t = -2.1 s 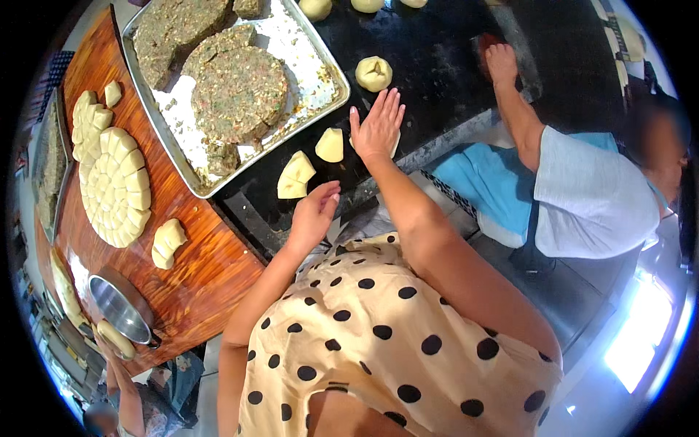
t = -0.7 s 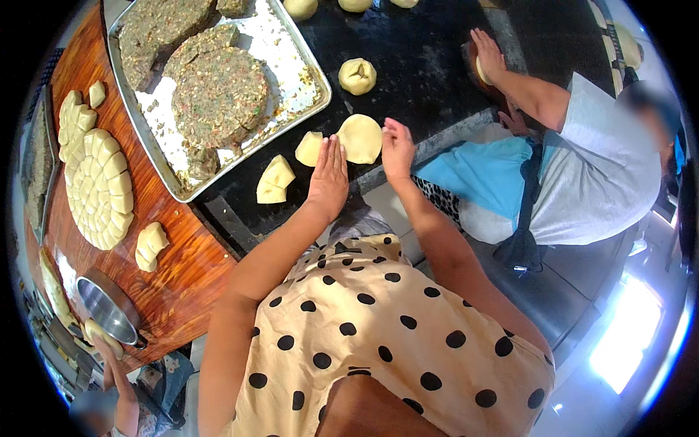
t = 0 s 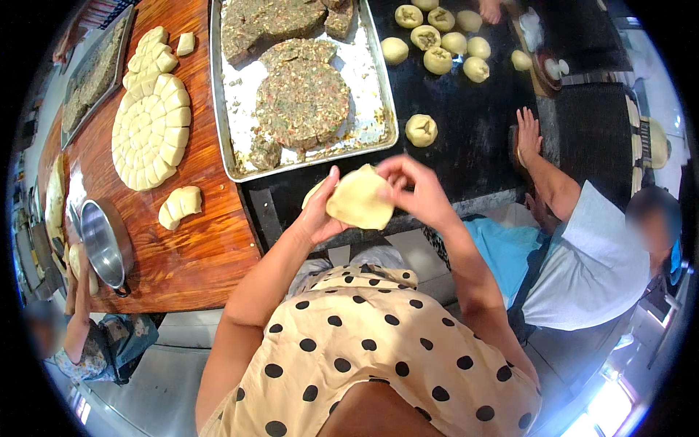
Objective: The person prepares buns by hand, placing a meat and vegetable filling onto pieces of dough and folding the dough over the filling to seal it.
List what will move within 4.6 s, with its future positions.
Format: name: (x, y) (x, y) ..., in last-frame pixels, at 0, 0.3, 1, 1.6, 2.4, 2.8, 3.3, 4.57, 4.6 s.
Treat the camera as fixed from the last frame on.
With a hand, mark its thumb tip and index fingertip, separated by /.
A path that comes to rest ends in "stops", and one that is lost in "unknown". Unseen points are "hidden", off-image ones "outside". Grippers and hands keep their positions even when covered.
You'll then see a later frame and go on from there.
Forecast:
pale dough wrapper for a bun: (359, 198) (327, 198) (292, 174) (304, 183) (313, 191) (331, 138) (341, 141) (324, 166) (324, 164)
chunk of meat and vegetable filling: hidden hidden (340, 89) (354, 94) (360, 97) (358, 92) (325, 131) (319, 157) (319, 155)
left hand: (332, 165)/(371, 176) (310, 188)/(326, 187) (279, 163)/(290, 164) (293, 175)/(303, 168) (302, 181)/(316, 175) (302, 118)/(331, 115) (298, 113)/(320, 104) (308, 131)/(323, 124) (307, 130)/(324, 124)
right hand: (379, 192)/(380, 175) (344, 80)/(351, 73) (330, 76)/(343, 72) (361, 100)/(344, 85) (377, 98)/(359, 92) (347, 115)/(353, 72) (378, 109)/(351, 93) (329, 127)/(321, 110) (332, 124)/(323, 107)

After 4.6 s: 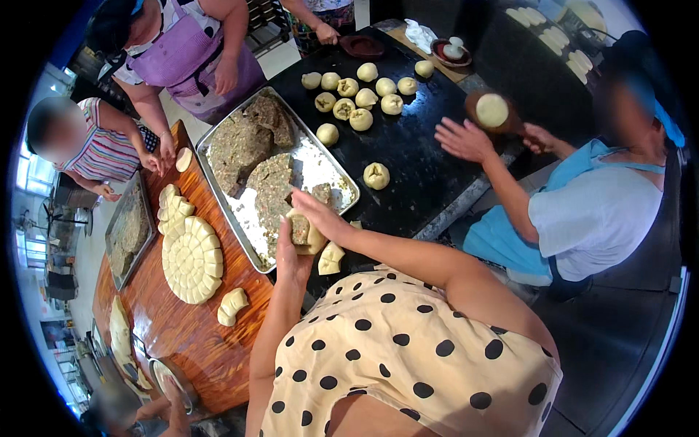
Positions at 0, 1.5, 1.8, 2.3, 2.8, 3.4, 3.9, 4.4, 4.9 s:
pale dough wrapper for a bun: (307, 233) (292, 225) (273, 225) (278, 245) (297, 215) (332, 223) (322, 226) (309, 222) (320, 200)
chunk of meat and vegetable filling: (300, 228) hidden (269, 223) (271, 245) (297, 212) (331, 220) (322, 226) (311, 225) (320, 199)
left hand: (283, 216)/(297, 209) (262, 207)/(287, 202) (249, 219)/(266, 201) (255, 221)/(272, 211) (272, 202)/(288, 188) (299, 195)/(321, 181) (295, 201)/(311, 190) (288, 214)/(300, 199) (285, 185)/(309, 172)
right hand: (294, 205)/(290, 198) (282, 213)/(277, 209) (278, 214)/(265, 196) (270, 231)/(267, 221) (294, 205)/(293, 194) (345, 196)/(318, 186) (312, 202)/(300, 189) (304, 208)/(295, 195) (334, 166)/(310, 172)

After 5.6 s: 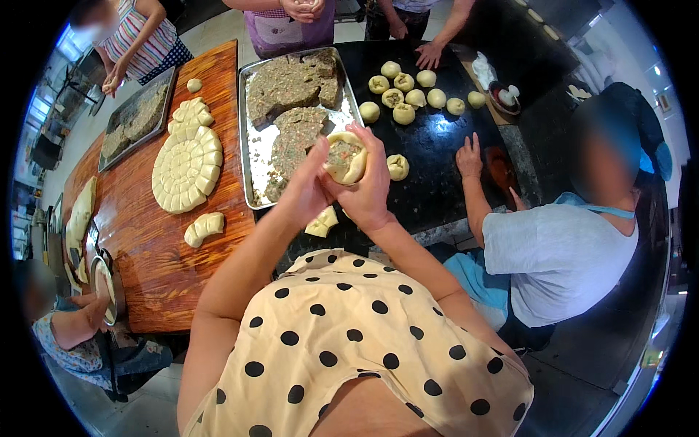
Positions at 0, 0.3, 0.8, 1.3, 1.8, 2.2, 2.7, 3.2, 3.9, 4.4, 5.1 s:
pale dough wrapper for a bun: (344, 158) (346, 184) (354, 193) (349, 180) (338, 183) (340, 180) (336, 182) (335, 185) (332, 179) (334, 180) (345, 195)
chunk of meat and vegetable filling: (342, 157) (343, 178) (356, 194) (349, 186) (341, 178) (346, 175) hidden hidden hidden hidden hidden
left hand: (314, 136)/(347, 139) (355, 183)/(358, 158) (353, 171)/(362, 158) (337, 155)/(359, 145) (318, 147)/(350, 146) (318, 130)/(363, 131) (317, 139)/(364, 128) (320, 139)/(367, 134) (333, 130)/(372, 134) (326, 142)/(353, 141) (338, 156)/(371, 163)
right hand: (317, 175)/(355, 126) (327, 212)/(331, 153) (336, 203)/(345, 156) (335, 171)/(346, 129) (318, 187)/(330, 155) (316, 190)/(326, 156) (320, 182)/(337, 174) (318, 174)/(334, 153) (330, 168)/(338, 124) (343, 163)/(342, 138) (338, 187)/(336, 166)

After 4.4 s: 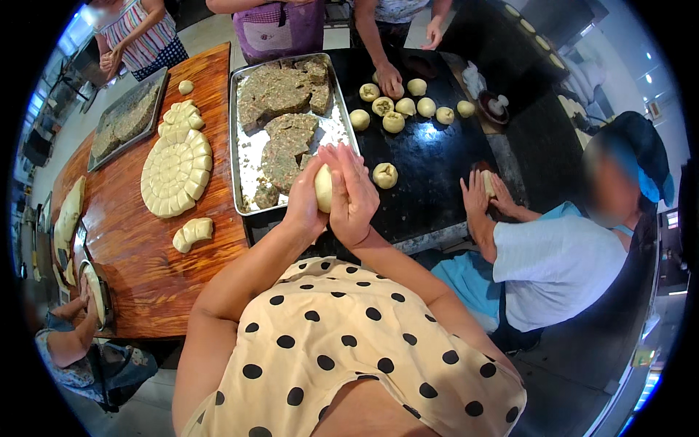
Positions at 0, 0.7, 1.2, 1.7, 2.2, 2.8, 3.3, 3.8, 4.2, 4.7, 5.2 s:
pale dough wrapper for a bun: (328, 188) (338, 203) (353, 203) (358, 210) (429, 149) stops
pale dough piece: hidden hidden hidden hidden (347, 209) (341, 219) (377, 219) stops
round filled bun with pinched top: (384, 175) (384, 175) (384, 175) (384, 175) (384, 175) (382, 182) (462, 145) stops
left hand: (321, 150)/(347, 150) (331, 164)/(363, 171) (348, 161)/(376, 175) (348, 181)/(366, 192) (354, 222)/(353, 219) (337, 237)/(349, 215) (372, 235)/(380, 212) (370, 226)/(378, 208) (361, 229)/(366, 217) (355, 228)/(360, 221) (349, 245)/(355, 244)
right hand: (337, 172)/(337, 148) (332, 195)/(329, 174) (350, 193)/(347, 180) (367, 189)/(361, 188) (432, 144)/(440, 142) (377, 195)/(375, 176) (455, 145)/(469, 135) (401, 196)/(403, 193) (374, 196)/(391, 184) (374, 194)/(390, 177) (378, 184)/(396, 173)

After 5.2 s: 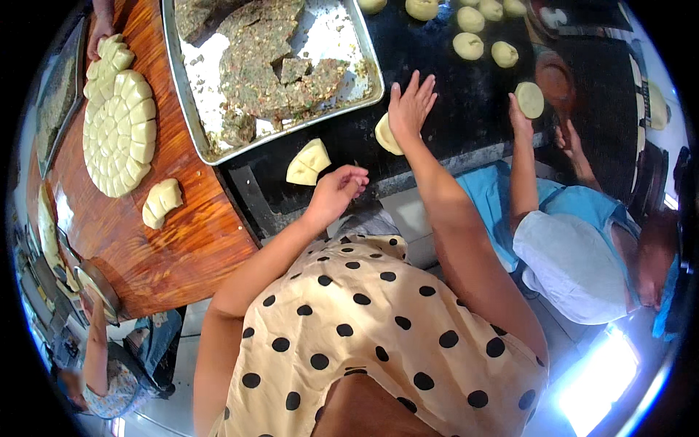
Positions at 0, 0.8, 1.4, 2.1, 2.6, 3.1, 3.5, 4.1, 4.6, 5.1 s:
pale dough piece: (393, 133) (394, 130) (389, 137) (314, 141) (323, 154) (309, 133) (327, 124) (347, 134) (351, 142) (358, 121)
chunk of meat and vegetable filling: (329, 74) (329, 74) (329, 74) (325, 74) (328, 78) (351, 60) (326, 128) (354, 149) (358, 154) (369, 126)
left hand: (359, 179)/(366, 174) (363, 189)/(366, 182) (350, 138)/(349, 127) (306, 145)/(312, 135) (315, 152)/(324, 140) (289, 120)/(308, 114) (315, 113)/(321, 93) (327, 126)/(333, 90) (334, 122)/(345, 99) (317, 84)/(379, 102)
right hand: (393, 86)/(418, 71) (421, 113)/(435, 102) (392, 142)/(399, 139) (347, 79)/(318, 53) (343, 82)/(328, 66) (343, 84)/(353, 48) (320, 146)/(336, 79) (390, 103)/(366, 76) (379, 111)/(356, 88) (381, 88)/(357, 85)

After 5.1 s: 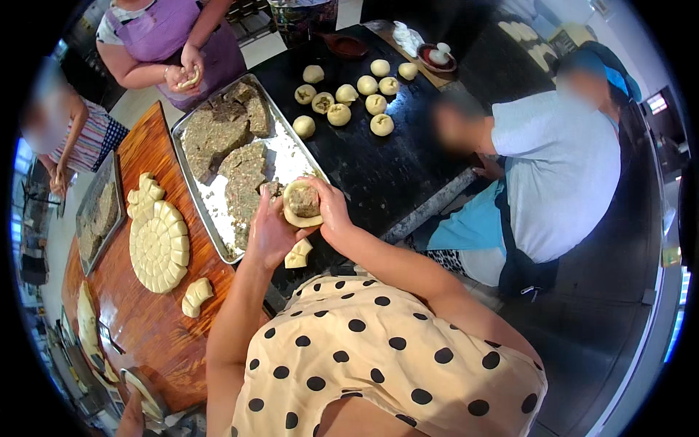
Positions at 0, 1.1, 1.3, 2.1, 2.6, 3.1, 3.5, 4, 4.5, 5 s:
pale dough piece: (304, 203) (252, 217) (252, 226) (258, 207) (278, 211) (271, 212) (282, 196) (263, 196) (277, 206) (268, 199)
chunk of meat and vegetable filling: (305, 201) hidden hidden hidden hidden (268, 215) (279, 198) (258, 198) (277, 208) (262, 199)
left hand: (268, 185)/(308, 187) (227, 197)/(241, 183) (229, 193)/(254, 182) (240, 199)/(254, 194) (275, 197)/(284, 192) (245, 193)/(268, 189) (250, 174)/(274, 174) (241, 180)/(260, 170) (255, 193)/(270, 186) (242, 192)/(265, 177)
right hand: (311, 180)/(300, 184) (240, 202)/(237, 187) (237, 209)/(238, 205) (248, 201)/(249, 188) (285, 197)/(282, 189) (272, 187)/(261, 189) (291, 172)/(272, 170) (272, 170)/(258, 161) (279, 181)/(271, 179) (278, 178)/(264, 162)

